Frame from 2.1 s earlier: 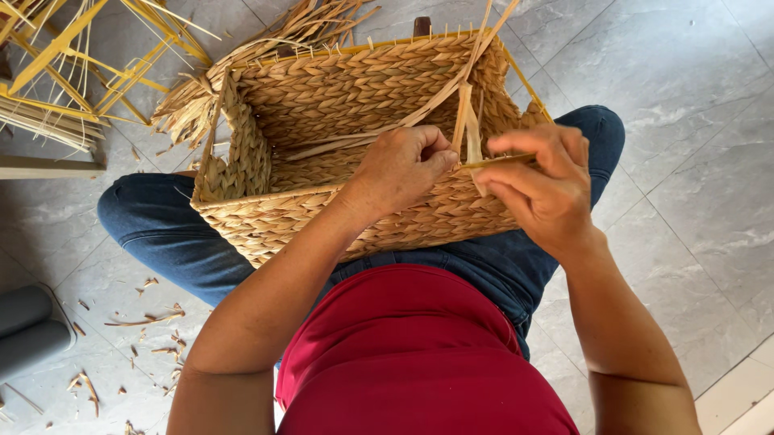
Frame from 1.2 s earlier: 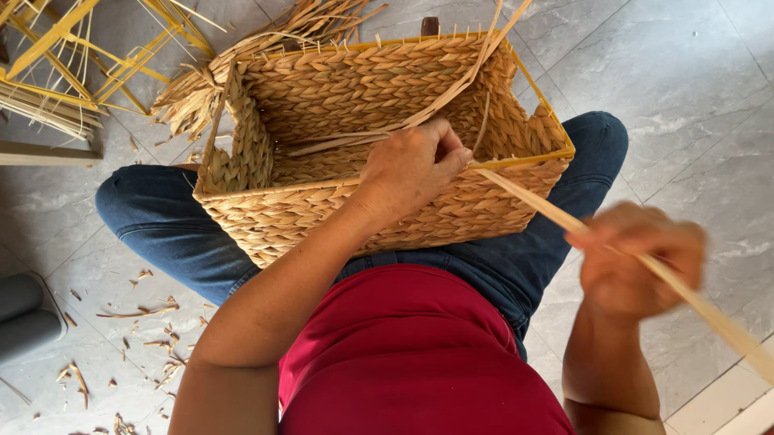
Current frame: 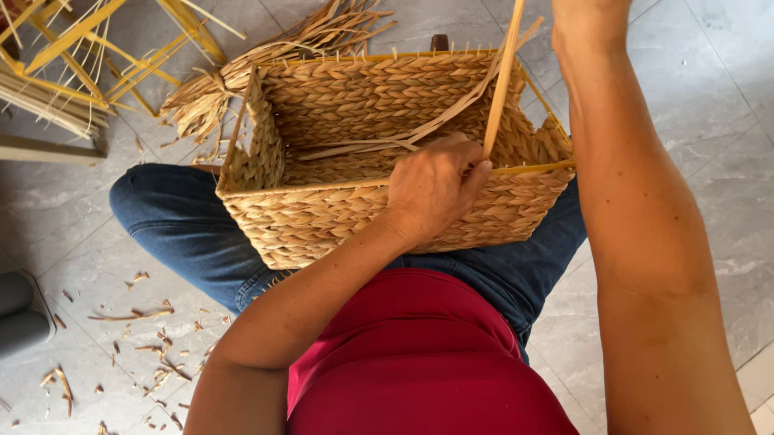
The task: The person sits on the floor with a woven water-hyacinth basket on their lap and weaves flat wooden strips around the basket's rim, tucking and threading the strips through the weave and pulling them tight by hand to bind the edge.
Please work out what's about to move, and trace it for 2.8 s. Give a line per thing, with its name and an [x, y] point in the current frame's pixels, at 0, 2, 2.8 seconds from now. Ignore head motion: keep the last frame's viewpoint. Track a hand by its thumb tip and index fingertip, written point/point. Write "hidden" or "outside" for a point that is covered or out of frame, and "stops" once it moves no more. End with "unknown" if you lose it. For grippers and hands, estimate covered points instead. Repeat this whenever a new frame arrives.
flat tan binding strip: [504, 75] [505, 92] [484, 126]

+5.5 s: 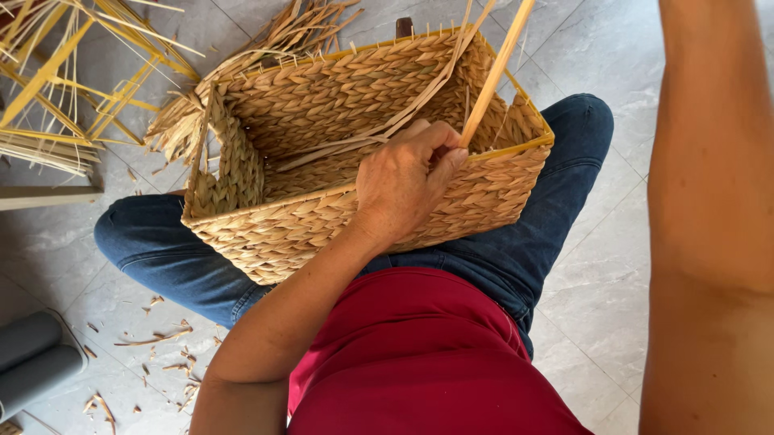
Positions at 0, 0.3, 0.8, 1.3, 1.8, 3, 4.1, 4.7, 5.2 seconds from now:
flat tan binding strip: [499, 66] [479, 72] [476, 84] [478, 83] [501, 73] [487, 76] [444, 90] [465, 143] [509, 260]
left hand: [462, 154]/[454, 153] [455, 155]/[444, 151] [453, 175]/[438, 155] [451, 173]/[436, 152] [458, 177]/[449, 150] [453, 160]/[445, 155] [460, 156]/[450, 160] [464, 149]/[450, 153] [464, 144]/[448, 152]

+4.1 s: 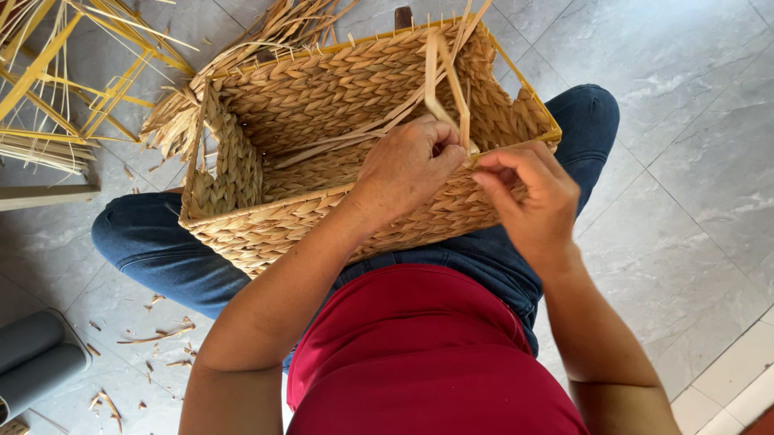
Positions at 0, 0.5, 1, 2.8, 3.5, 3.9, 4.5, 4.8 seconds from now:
woven water-hyacinth basket: [366, 147] [363, 149] [357, 150] [349, 169] stops
flat tan binding strip: [445, 82] [466, 136] [511, 255] [510, 78] [498, 107] [510, 96] [516, 92] [545, 69]
left hand: [461, 149]/[451, 154] [466, 142]/[451, 147] [465, 138]/[450, 145] [456, 172]/[455, 169] [459, 188]/[446, 178] [445, 183]/[429, 173] [497, 233]/[527, 208] [540, 172]/[538, 168]
right hand: [480, 171]/[490, 158] [495, 190]/[509, 186] [477, 210]/[477, 191] outside/[543, 4] [505, 53]/[495, 82] [546, 25]/[522, 53] [550, 28]/[525, 61] [553, 19]/[534, 49]

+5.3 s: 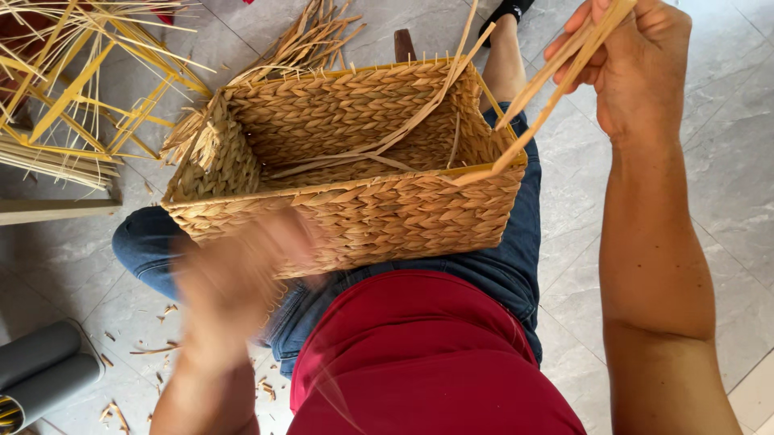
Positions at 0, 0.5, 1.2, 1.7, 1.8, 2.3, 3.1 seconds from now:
flat tan binding strip: [564, 82] [540, 78] [468, 100] [489, 102] [485, 106] [491, 129] [509, 291]
left hand: [295, 227]/[294, 224] [461, 186]/[447, 165] [446, 173]/[438, 172] [455, 191]/[442, 175] [454, 194]/[437, 175] [444, 189]/[436, 169] [444, 166]/[434, 170]
right hand: outside/[571, 34] outside [490, 48]/[477, 77] [483, 50]/[478, 78] [480, 52]/[476, 81] [456, 114]/[457, 127] [533, 307]/[535, 316]

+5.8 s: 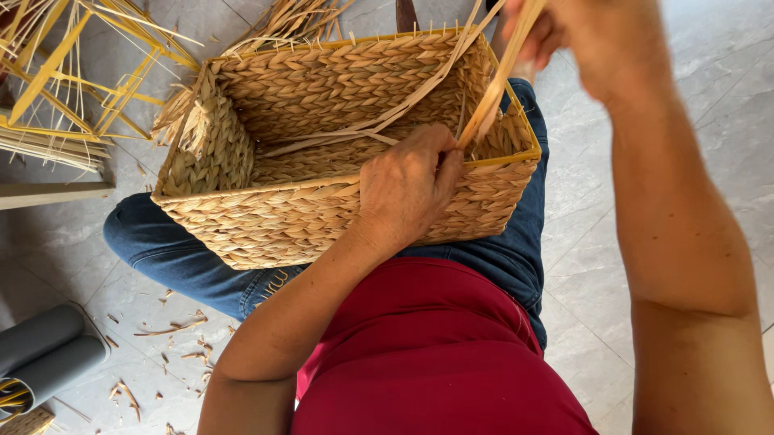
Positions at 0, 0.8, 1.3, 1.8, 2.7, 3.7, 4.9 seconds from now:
flat tan binding strip: [503, 73] [477, 83] [487, 81] [452, 95] [458, 117] [618, 208] [527, 69]
left hand: [457, 153]/[447, 152] [459, 172]/[443, 155] [458, 167]/[444, 157] [455, 166]/[445, 159] [459, 152]/[444, 161] [458, 170]/[455, 156] [478, 164]/[467, 161]

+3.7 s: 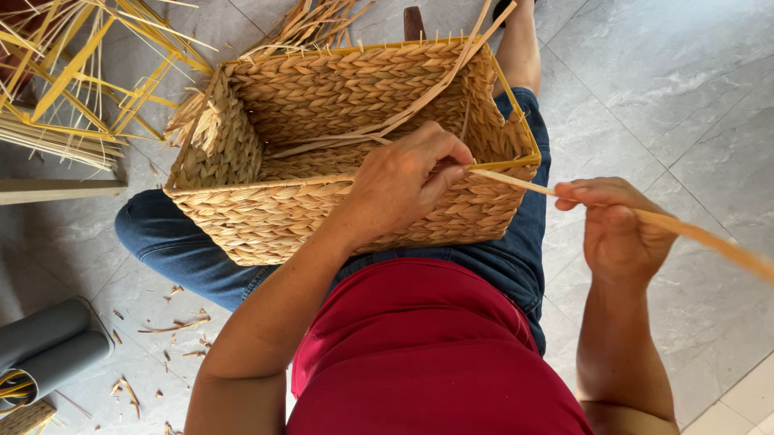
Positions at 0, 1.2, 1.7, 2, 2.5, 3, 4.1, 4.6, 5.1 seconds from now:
flat tan binding strip: [617, 211] [530, 77] [509, 83] [498, 85] [497, 110] [500, 127] [509, 266] [511, 70] [535, 69]
left hand: [461, 172]/[459, 159] [481, 167]/[470, 165] [483, 178]/[470, 168] [482, 181]/[462, 163] [469, 174]/[464, 161] [469, 160]/[462, 162] [463, 179]/[471, 161] [485, 164]/[472, 163] [482, 156]/[471, 159]

